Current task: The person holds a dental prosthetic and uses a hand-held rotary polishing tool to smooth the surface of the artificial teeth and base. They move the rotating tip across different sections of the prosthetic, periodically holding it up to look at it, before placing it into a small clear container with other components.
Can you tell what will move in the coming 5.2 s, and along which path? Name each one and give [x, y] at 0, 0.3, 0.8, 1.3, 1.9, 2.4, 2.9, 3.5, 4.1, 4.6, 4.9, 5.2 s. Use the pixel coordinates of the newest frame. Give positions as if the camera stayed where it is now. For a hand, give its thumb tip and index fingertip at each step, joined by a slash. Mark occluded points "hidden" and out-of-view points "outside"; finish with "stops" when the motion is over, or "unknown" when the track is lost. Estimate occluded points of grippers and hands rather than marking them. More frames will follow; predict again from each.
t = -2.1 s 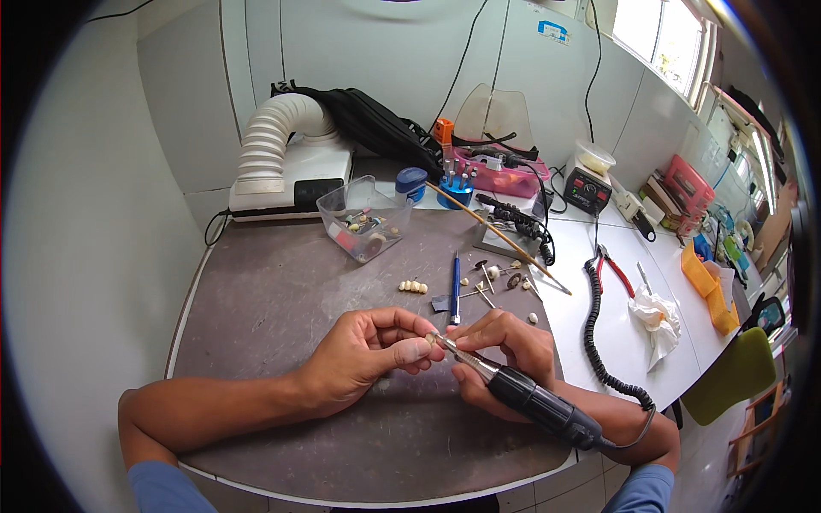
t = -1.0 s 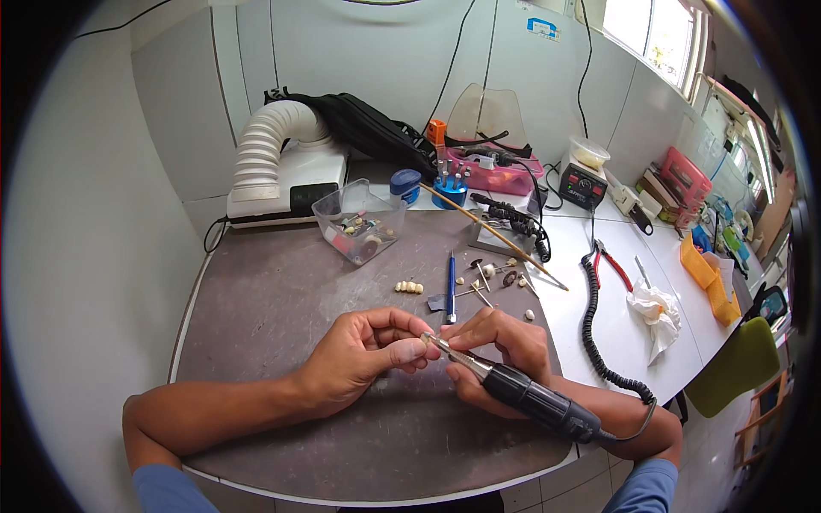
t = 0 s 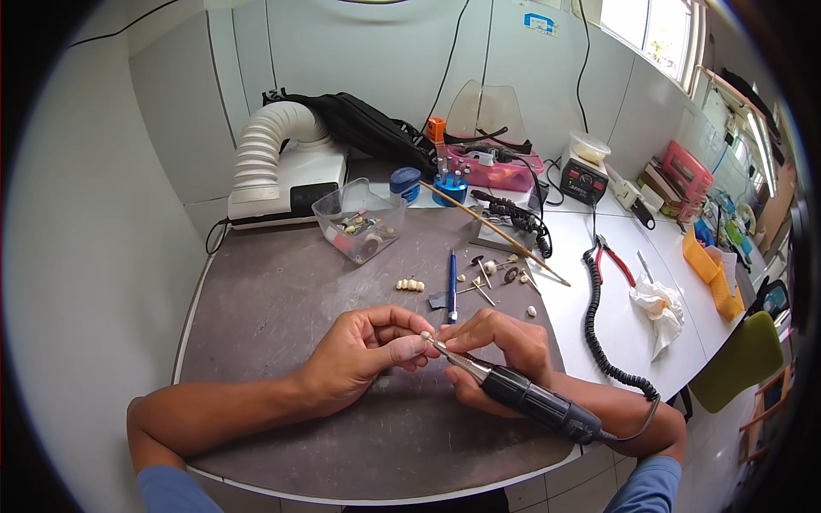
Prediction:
black rotary polishing handpiece: [523, 395] [523, 393] [527, 388] [526, 391] [528, 394] [529, 392] [529, 391] [529, 394] [529, 394] [538, 362] [527, 351] [526, 353]
right hand: [449, 370]/[457, 341] [451, 367]/[455, 341] [451, 362]/[461, 336] [450, 368]/[457, 340] [451, 372]/[457, 342] [454, 372]/[458, 343] [450, 372]/[455, 341] [451, 372]/[457, 342] [450, 371]/[457, 342] [458, 328]/[461, 309] [442, 326]/[450, 310] [443, 331]/[438, 322]

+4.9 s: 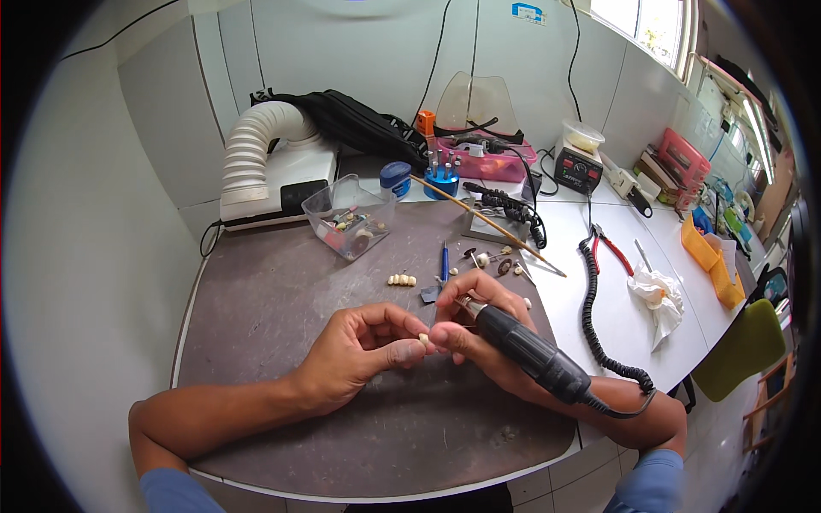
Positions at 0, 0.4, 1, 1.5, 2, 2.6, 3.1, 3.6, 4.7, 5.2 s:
black rotary polishing handpiece: [522, 345] [520, 347] [520, 351] [545, 364] [535, 379] [531, 377] stops
right hand: [434, 322]/[442, 305] [435, 327]/[431, 318] [433, 342]/[431, 327] [468, 336]/[460, 310] [455, 357]/[466, 330] [450, 361]/[458, 333] stops

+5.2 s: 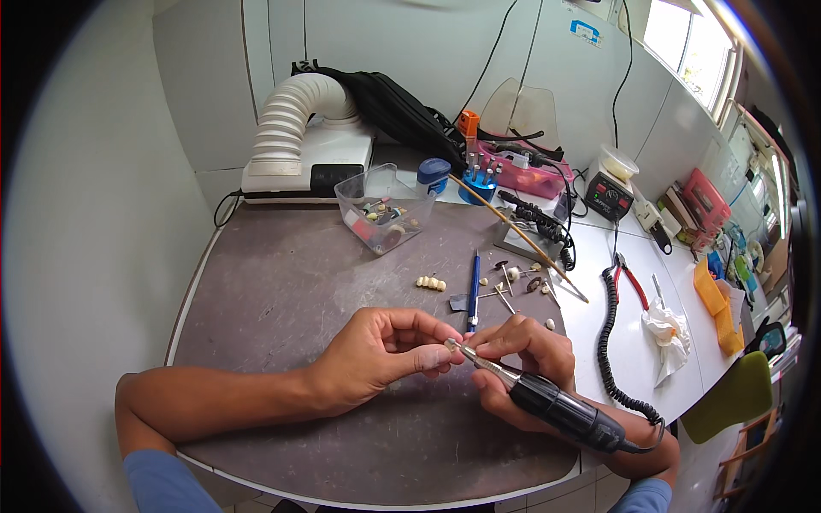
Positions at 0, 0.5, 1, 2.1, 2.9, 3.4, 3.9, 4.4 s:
black rotary polishing handpiece: [549, 403] [549, 403] [549, 405] [561, 369] [549, 370] [543, 375] [575, 385] [558, 405]
right hand: [472, 376]/[483, 348] [471, 378]/[482, 350] [470, 380]/[481, 352] [479, 341]/[478, 320] [462, 350]/[460, 328] [456, 364]/[462, 323] [497, 353]/[488, 310] [484, 371]/[499, 348]

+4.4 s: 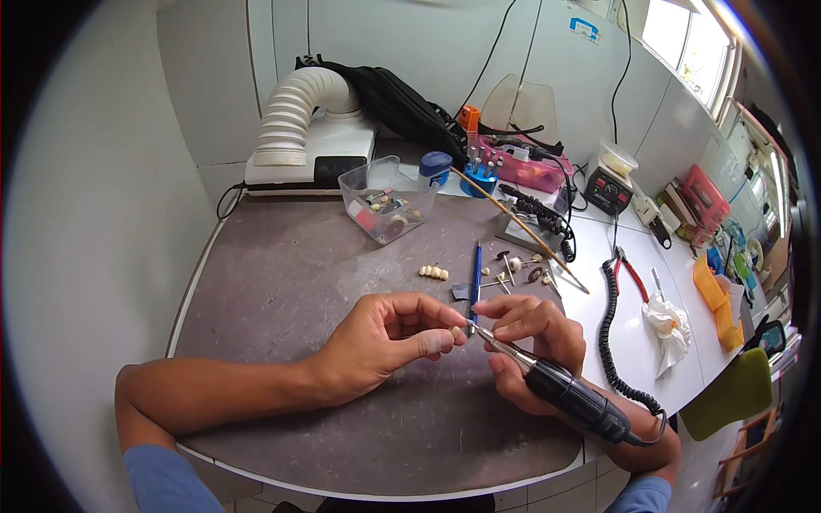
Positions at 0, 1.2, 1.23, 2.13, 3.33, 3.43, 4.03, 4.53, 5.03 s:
black rotary polishing handpiece: [561, 391] [559, 386] [559, 387] [543, 409] [544, 401] [544, 401] [541, 404] [538, 397] [537, 398]
left hand: [448, 340]/[458, 325] [447, 331]/[456, 323] [447, 331]/[456, 323] [444, 334]/[443, 315] [444, 334]/[452, 321] [445, 335]/[454, 322] [445, 340]/[453, 326] stops
right hand: [486, 358]/[501, 334] [483, 359]/[492, 334] [483, 360]/[492, 334] [471, 374]/[485, 355] [475, 361]/[487, 338] [474, 361]/[486, 339] [470, 365]/[483, 343] [468, 361]/[480, 338] [468, 363]/[479, 337]

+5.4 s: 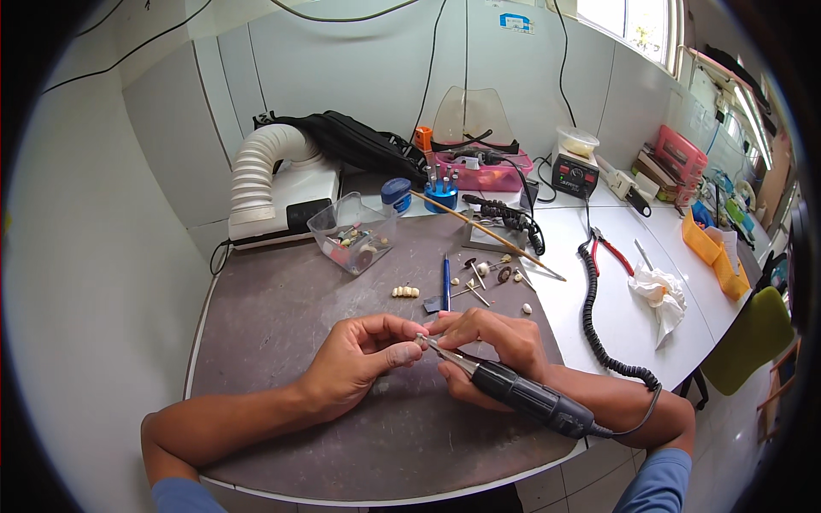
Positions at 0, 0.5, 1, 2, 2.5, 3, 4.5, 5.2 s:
black rotary polishing handpiece: [516, 390] [521, 390] [519, 392] [514, 382] [510, 388] [527, 367] [524, 383] [524, 383]
small ivory dental crown: [419, 337] [421, 340] hidden hidden hidden [433, 376] hidden [425, 337]
right hand: [443, 368]/[449, 344] [446, 367]/[452, 342] [445, 369]/[449, 343] [439, 356]/[439, 336] [434, 368]/[433, 350] [445, 350]/[445, 327] [448, 363]/[461, 344] [447, 364]/[460, 343]

